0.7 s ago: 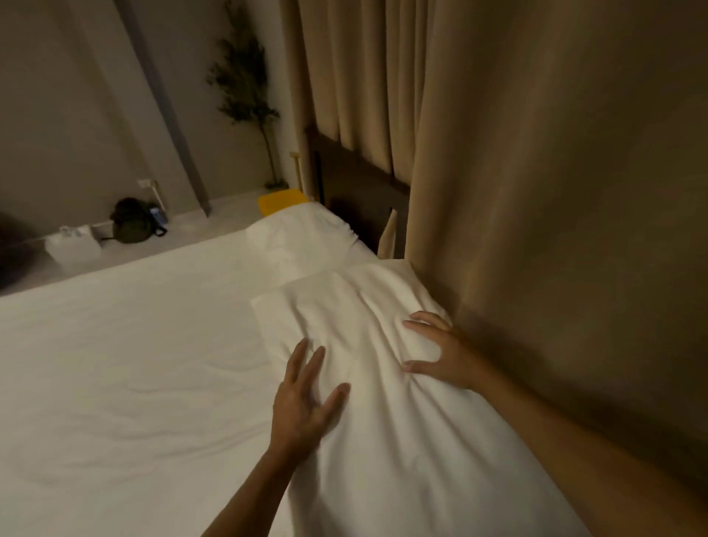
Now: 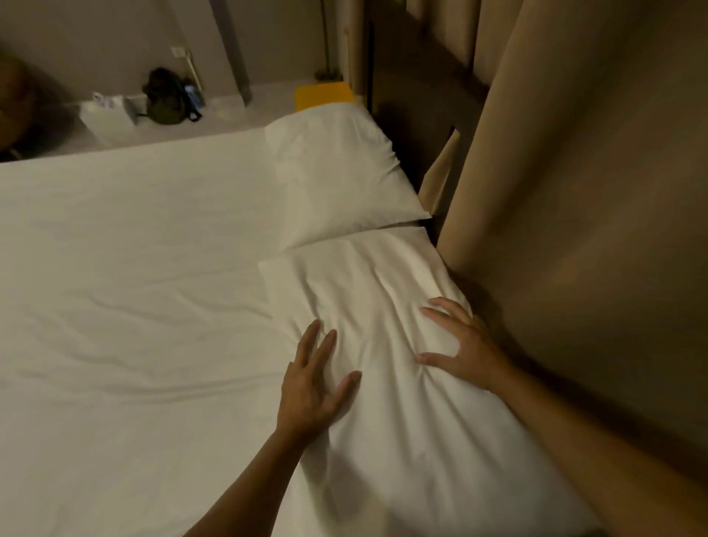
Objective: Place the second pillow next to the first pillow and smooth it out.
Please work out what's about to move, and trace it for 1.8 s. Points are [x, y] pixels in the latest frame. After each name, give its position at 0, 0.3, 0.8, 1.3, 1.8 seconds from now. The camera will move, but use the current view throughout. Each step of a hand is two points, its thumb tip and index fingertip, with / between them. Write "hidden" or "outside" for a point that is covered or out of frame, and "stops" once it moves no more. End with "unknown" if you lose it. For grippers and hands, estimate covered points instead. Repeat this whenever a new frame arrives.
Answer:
white pillow: [396, 360] [396, 347] stops
left hand: [355, 372]/[333, 329] [372, 356]/[350, 322] [368, 365]/[348, 332] [380, 307]/[370, 284] [394, 368]/[386, 337]
right hand: [416, 354]/[420, 308] [424, 343]/[427, 302] [422, 352]/[427, 310] [389, 304]/[392, 279] [407, 348]/[405, 322]

